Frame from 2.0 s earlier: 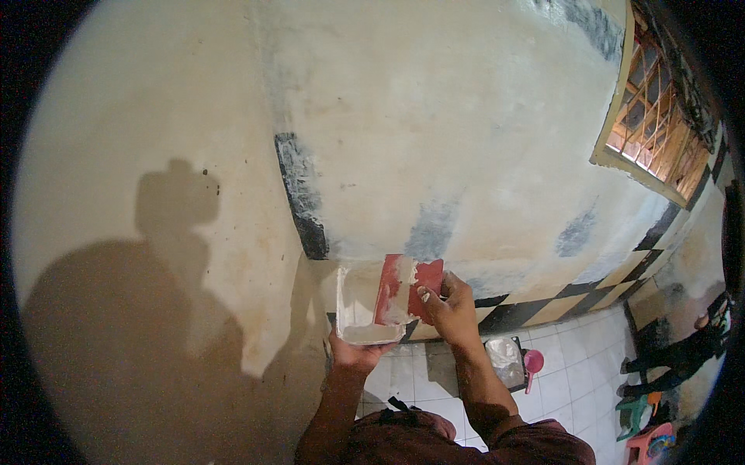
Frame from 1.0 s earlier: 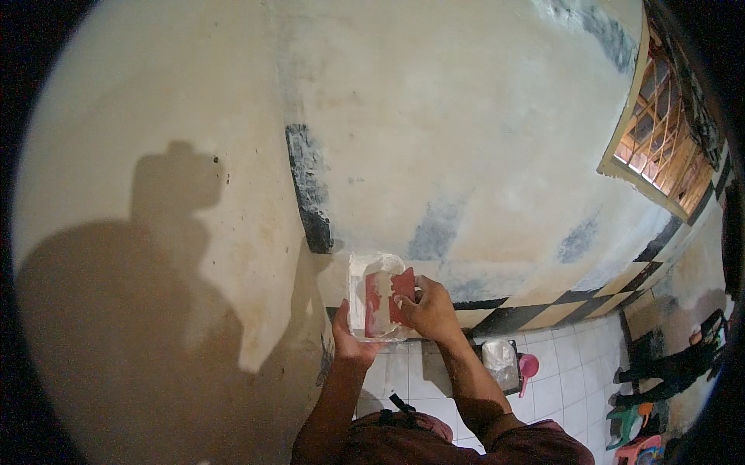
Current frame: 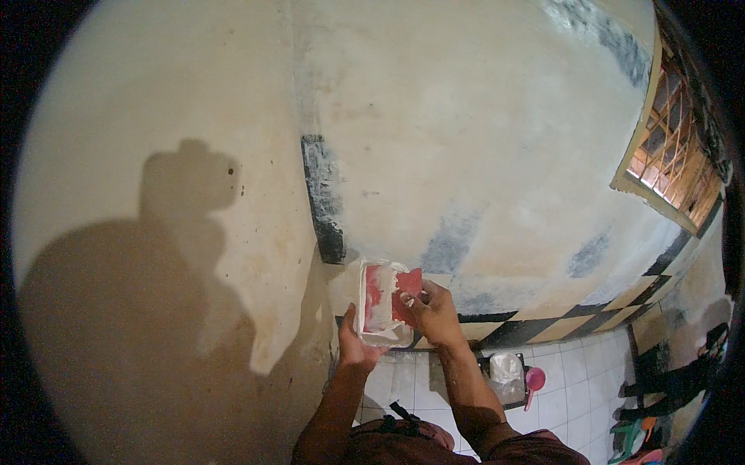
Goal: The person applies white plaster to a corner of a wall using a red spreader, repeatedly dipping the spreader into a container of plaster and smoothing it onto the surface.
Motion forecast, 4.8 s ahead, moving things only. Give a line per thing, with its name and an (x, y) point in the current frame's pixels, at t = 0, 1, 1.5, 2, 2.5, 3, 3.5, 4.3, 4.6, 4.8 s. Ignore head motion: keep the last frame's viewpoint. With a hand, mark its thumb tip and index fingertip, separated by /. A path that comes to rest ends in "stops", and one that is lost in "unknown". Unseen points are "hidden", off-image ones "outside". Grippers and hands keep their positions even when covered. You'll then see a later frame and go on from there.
white plastic plaster container: (383, 303) (377, 302) (384, 311) (387, 317) (378, 311) (371, 306) (371, 299) (322, 307) stops
red plaster spreader: (392, 296) (397, 298) (385, 305) (397, 302) (403, 302) (397, 295) (400, 269) (365, 183) (373, 154) (377, 222)
left hand: (353, 305)/(371, 297) (342, 305)/(370, 296) (351, 311)/(372, 304) (353, 317)/(375, 306) (344, 314)/(373, 301) (343, 309)/(365, 299) (339, 301)/(366, 288) (287, 315)/(315, 303) stops
right hand: (405, 292)/(404, 291) (409, 293)/(405, 288) (390, 306)/(388, 303) (413, 292)/(407, 295) (419, 296)/(413, 294) (417, 293)/(409, 292) (414, 279)/(412, 276) (361, 173)/(353, 174) (378, 142)/(366, 146) (377, 221)/(364, 224)

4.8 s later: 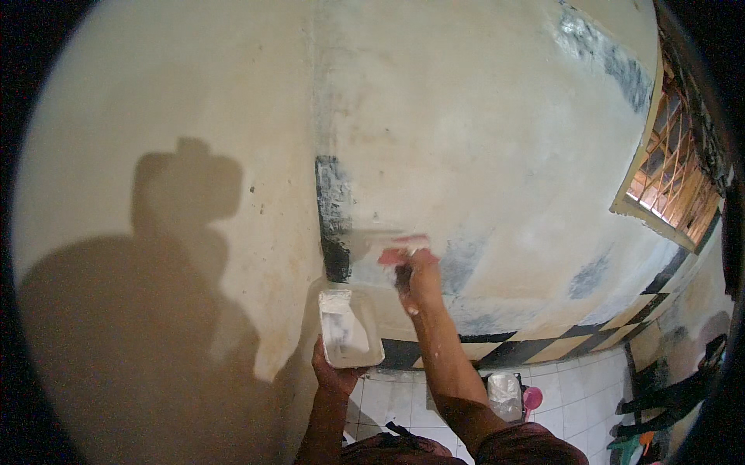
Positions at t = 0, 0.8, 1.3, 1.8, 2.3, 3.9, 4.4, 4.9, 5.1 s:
white plastic plaster container: (350, 328) (332, 333) (325, 345) (281, 365) (273, 345) (284, 365) (257, 371) (278, 372) (279, 369)
red plaster spreader: (404, 250) (381, 161) (357, 209) (289, 226) (279, 201) (319, 48) (260, 52) (318, 172) (363, 144)
left hand: (319, 336)/(343, 324) (297, 341)/(325, 326) (292, 351)/(320, 337) (249, 373)/(278, 355) (241, 352)/(270, 336) (250, 372)/(282, 352) (227, 377)/(257, 360) (241, 381)/(270, 363) (245, 376)/(273, 355)
right hand: (405, 249)/(392, 251) (380, 148)/(370, 151) (362, 237)/(368, 229) (321, 246)/(305, 238) (308, 228)/(285, 213) (342, 93)/(323, 67) (261, 96)/(253, 79) (331, 216)/(303, 191) (356, 193)/(340, 167)

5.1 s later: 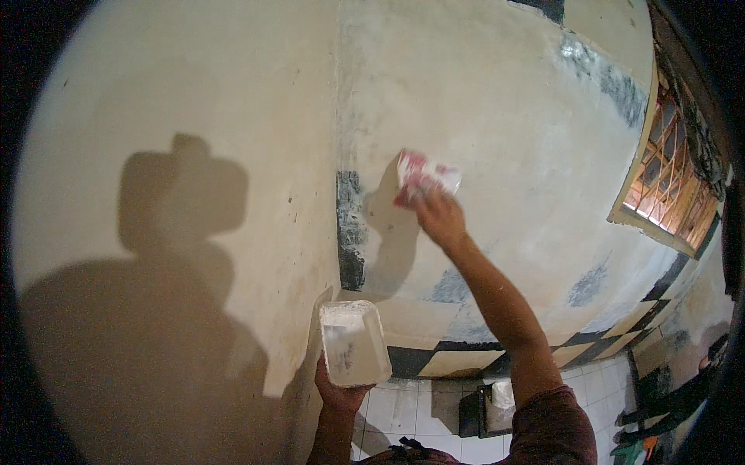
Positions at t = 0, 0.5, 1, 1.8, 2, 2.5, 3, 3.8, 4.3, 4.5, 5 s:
white plastic plaster container: (354, 343) (336, 359) (353, 348) (350, 347) (355, 344) (359, 341) (371, 341) (379, 345) (404, 331) (392, 331) (387, 327)
red plaster spreader: (425, 179) (354, 244) (367, 228) (378, 240) (351, 246) (354, 246) (369, 261) (379, 239) (522, 238) (439, 227) (448, 202)
left hand: (324, 351)/(349, 333) (305, 367)/(330, 351) (323, 354)/(347, 338) (321, 351)/(346, 336) (325, 348)/(348, 335) (331, 347)/(354, 334) (340, 346)/(364, 334) (344, 351)/(367, 336) (379, 337)/(399, 323) (365, 339)/(388, 323) (360, 338)/(381, 320)
right hand: (417, 213)/(409, 195) (359, 282)/(351, 266) (384, 253)/(385, 244) (391, 266)/(392, 259) (366, 268)/(367, 263) (370, 273)/(369, 266) (383, 285)/(385, 281) (393, 265)/(395, 261) (524, 265)/(512, 250) (452, 252)/(442, 242) (456, 230)/(440, 217)

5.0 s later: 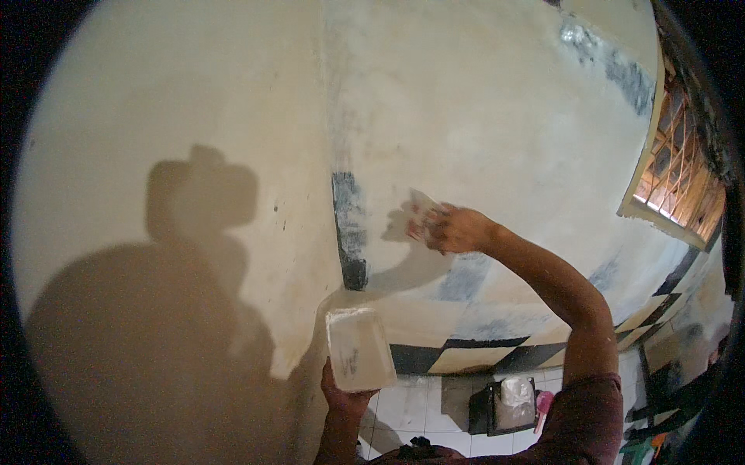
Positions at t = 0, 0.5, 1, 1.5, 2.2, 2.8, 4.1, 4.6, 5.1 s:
white plastic plaster container: (360, 349) (394, 349) (464, 343) (450, 354) (452, 338) (449, 343) (387, 346) (357, 361) (353, 358)
red plaster spreader: (424, 217) (409, 201) (552, 274) (474, 356) (464, 341) (454, 336) (415, 316) (371, 309) (365, 288)
left hand: (331, 359)/(354, 342) (365, 357)/(391, 341) (440, 350)/(458, 335) (425, 357)/(444, 347) (429, 341)/(444, 331) (427, 343)/(438, 333) (369, 352)/(383, 339) (339, 364)/(355, 352) unknown
right hand: (432, 247)/(414, 235) (428, 228)/(404, 215) (561, 291)/(558, 280) (484, 347)/(481, 343) (474, 333)/(471, 330) (459, 329)/(454, 328) (426, 322)/(424, 316) (378, 313)/(376, 311) (378, 292)/(374, 292)

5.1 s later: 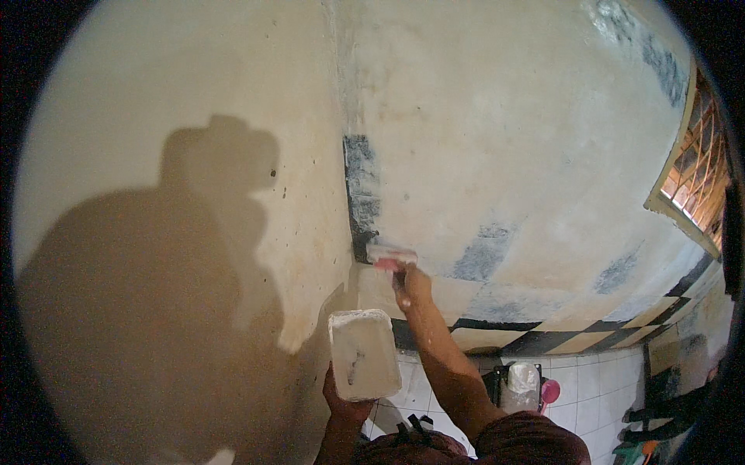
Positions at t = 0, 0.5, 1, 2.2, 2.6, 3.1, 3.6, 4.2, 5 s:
white plastic plaster container: (368, 353) (361, 352) (369, 363) (352, 395) (356, 391) (378, 372) (412, 356) (388, 354) (455, 344)
red plaster spreader: (392, 257) (400, 229) (411, 212) (384, 275) (412, 201) (436, 234) (451, 262) (413, 284) (534, 288)
right hand: (408, 263)/(403, 262) (409, 235)/(401, 233) (428, 216)/(418, 213) (398, 264)/(392, 264) (436, 199)/(423, 198) (461, 232)/(450, 235) (467, 256)/(460, 259) (410, 280)/(402, 282) (541, 296)/(536, 293)

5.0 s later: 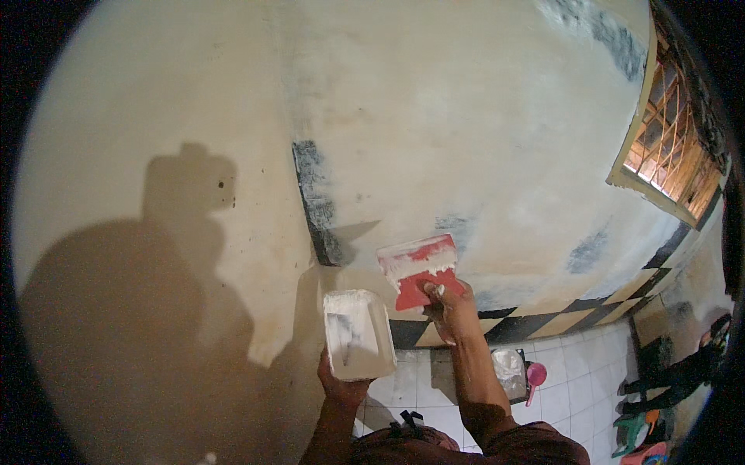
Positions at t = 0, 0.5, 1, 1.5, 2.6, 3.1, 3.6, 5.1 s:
white plastic plaster container: (359, 335) (434, 303) (454, 301) (442, 289) (429, 289) (456, 291) (461, 301) (418, 308)
red plaster spreader: (421, 271) (467, 296) (468, 306) (458, 293) (459, 272) (486, 286) (489, 295) (425, 302)
left hand: (326, 345)/(347, 328) (401, 317)/(421, 299) (431, 310)/(443, 295) (419, 295)/(433, 284) (405, 292)/(426, 282) (433, 299)/(451, 287) (439, 308)/(456, 295) (389, 306)/(407, 297)
right hand: (429, 278)/(427, 276) (480, 292)/(476, 295) (475, 292)/(476, 303) (466, 279)/(467, 292) (466, 263)/(463, 267) (491, 277)/(492, 276) (497, 284)/(494, 283) (432, 291)/(425, 291)

